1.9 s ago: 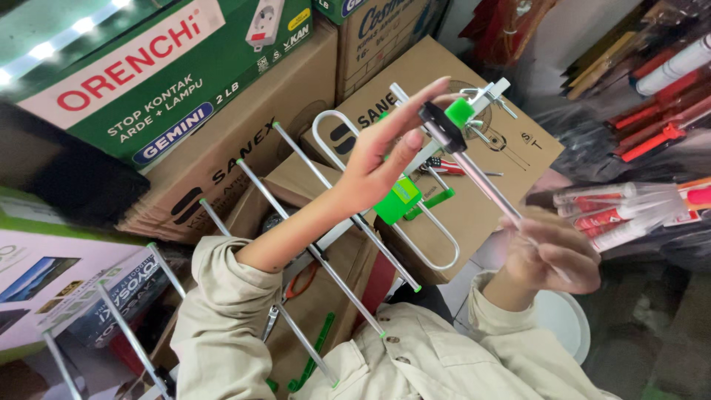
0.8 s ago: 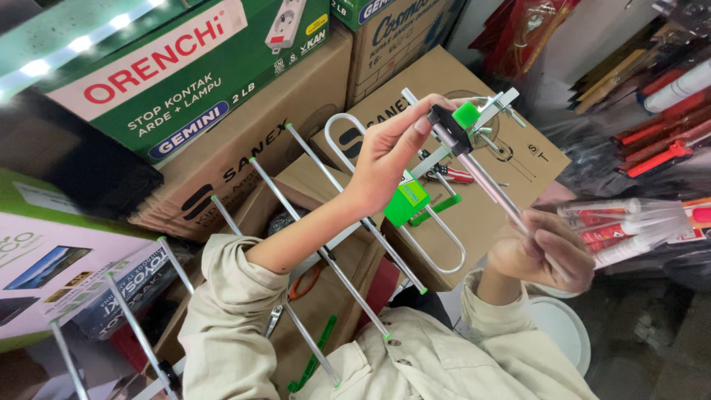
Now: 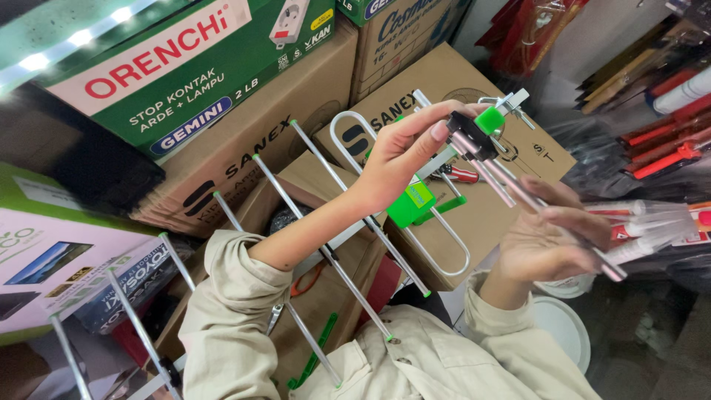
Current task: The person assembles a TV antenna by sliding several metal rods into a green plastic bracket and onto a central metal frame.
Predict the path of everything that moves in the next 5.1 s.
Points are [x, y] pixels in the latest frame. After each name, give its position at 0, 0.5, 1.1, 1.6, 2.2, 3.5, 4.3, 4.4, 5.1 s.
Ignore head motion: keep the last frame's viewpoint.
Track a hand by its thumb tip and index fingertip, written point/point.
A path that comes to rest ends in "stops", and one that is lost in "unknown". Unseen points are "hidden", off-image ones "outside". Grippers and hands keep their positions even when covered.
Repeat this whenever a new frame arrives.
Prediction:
silver metal rod: [538, 206] [558, 194] [566, 180] [521, 212] [494, 173] [485, 157] [481, 156] stops
left hand: [442, 129]/[465, 114] [447, 130]/[467, 116] [446, 131]/[470, 118] [397, 121]/[471, 108] [434, 122]/[470, 116] [417, 113]/[459, 116] [425, 103]/[469, 110] [424, 102]/[472, 97] [433, 93]/[475, 91]
right hand: [592, 262]/[565, 208] [634, 241]/[597, 195] [644, 208]/[595, 176] [554, 239]/[550, 221] [494, 181]/[559, 114] [502, 161]/[505, 100] [499, 168]/[514, 101] [496, 170]/[514, 102] [463, 184]/[506, 105]

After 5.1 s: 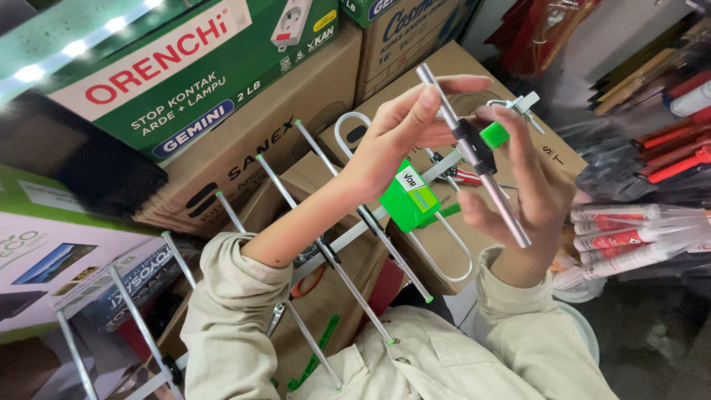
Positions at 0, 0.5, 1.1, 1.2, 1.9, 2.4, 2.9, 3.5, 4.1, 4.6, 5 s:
silver metal rod: [474, 157] [463, 153] [470, 152] [467, 157] [445, 153] [445, 153] [445, 153] [445, 153] [445, 153] hidden hidden
left hand: [429, 93]/[473, 90] [407, 101]/[415, 49] [403, 95]/[412, 58] [397, 90]/[393, 42] [388, 94]/[395, 80] [382, 93]/[411, 92] [384, 93]/[411, 88] [376, 130]/[381, 78] [275, 325]/[291, 254] outside/[252, 323] outside
right hand: [460, 186]/[503, 105] [504, 223]/[518, 207] [534, 226]/[532, 205] [523, 234]/[542, 198] [519, 201]/[523, 161] [470, 183]/[477, 168] [470, 188]/[481, 170] [484, 216]/[507, 187] [445, 296]/[456, 267] [373, 356]/[365, 356] outside

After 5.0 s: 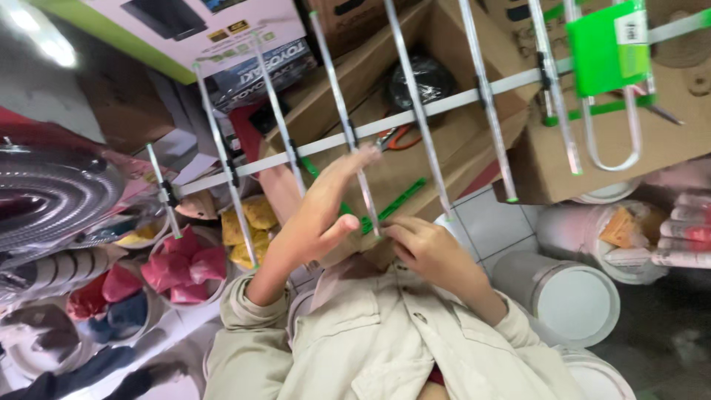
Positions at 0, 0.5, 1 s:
left hand: [361, 224]/[365, 167] [346, 217]/[345, 203] [342, 240]/[325, 233]
right hand: [398, 244]/[389, 233] [363, 215]/[357, 207] [381, 232]/[380, 225]

